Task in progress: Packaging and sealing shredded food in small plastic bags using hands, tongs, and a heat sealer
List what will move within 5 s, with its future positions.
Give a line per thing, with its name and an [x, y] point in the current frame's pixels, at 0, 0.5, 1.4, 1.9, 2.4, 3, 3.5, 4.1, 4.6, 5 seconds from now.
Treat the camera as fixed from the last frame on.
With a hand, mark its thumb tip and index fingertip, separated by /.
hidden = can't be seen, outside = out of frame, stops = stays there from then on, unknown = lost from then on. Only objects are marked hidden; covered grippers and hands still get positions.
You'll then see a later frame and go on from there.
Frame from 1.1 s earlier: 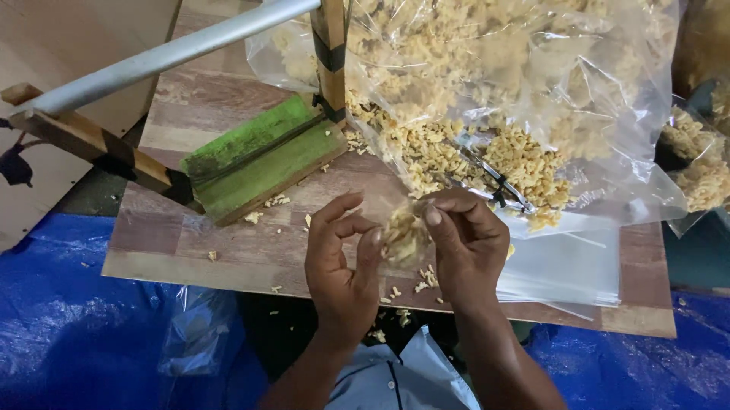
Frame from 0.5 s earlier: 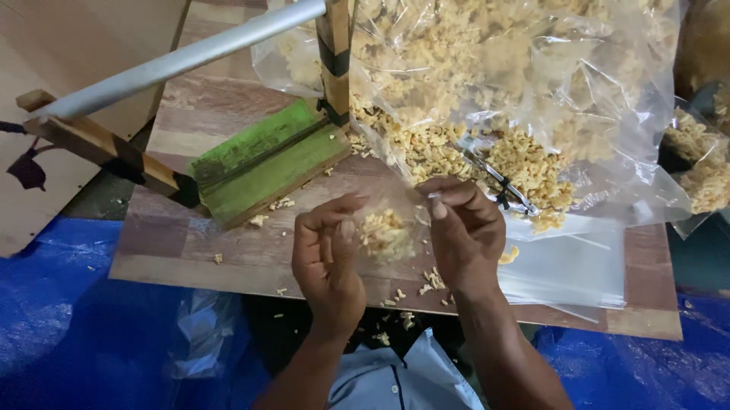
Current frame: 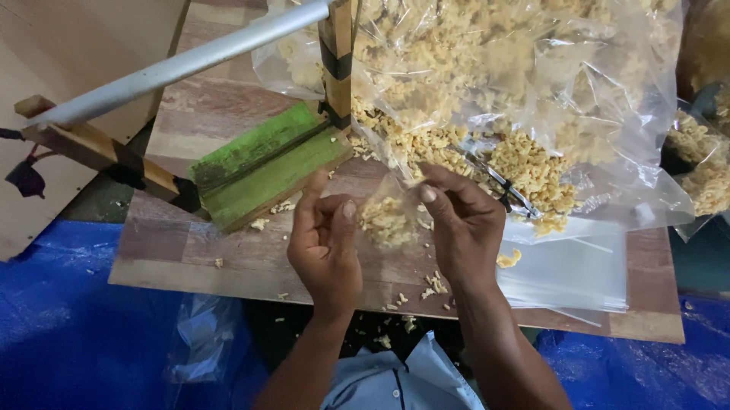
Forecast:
small clear bag filled with shredded food: [387, 218] [372, 201] [332, 197] [296, 187] [267, 167] [260, 159] [257, 148] [250, 145] stops
left hand: [350, 207]/[324, 178] [328, 190]/[330, 182] [298, 190]/[298, 166] [254, 170]/[254, 159] [207, 151]/[215, 155] [175, 143]/[194, 147] [162, 130]/[183, 128] [163, 133]/[170, 128] stops
right hand: [424, 190]/[428, 169] [426, 162]/[421, 166] [376, 179]/[371, 146] [338, 158]/[328, 131] [298, 115]/[301, 113] [295, 90]/[294, 96] [294, 73]/[293, 83] [284, 74]/[282, 83] stops

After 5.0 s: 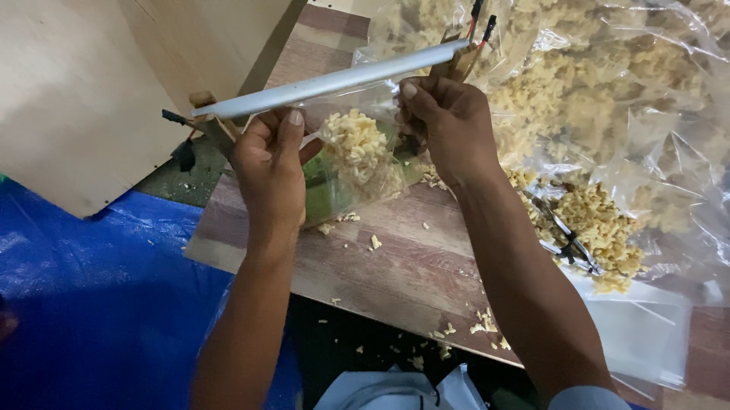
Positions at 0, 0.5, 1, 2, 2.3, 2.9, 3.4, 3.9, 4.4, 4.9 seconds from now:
small clear bag filled with shredded food: [357, 145] [360, 152] [434, 218] [619, 351] outside outside stops
small empty clear plastic bag: hidden hidden hidden hidden hidden [643, 342] [621, 319] [529, 299] [470, 287] [472, 254]
left hand: [294, 118]/[298, 117] [296, 125]/[304, 126] [417, 201]/[413, 192] [547, 304]/[553, 292] [529, 316]/[530, 307] [567, 359]/[575, 350] [586, 321]/[592, 289] [517, 305]/[513, 281] [459, 308]/[438, 266] [436, 306]/[452, 285]
right hand: [409, 89]/[402, 95] [413, 96]/[408, 103] [493, 193]/[496, 183] [698, 355]/[693, 350] outside [606, 345]/[614, 337] [639, 338]/[642, 331] [606, 321]/[658, 312] [495, 318]/[500, 298] [471, 311]/[464, 298]

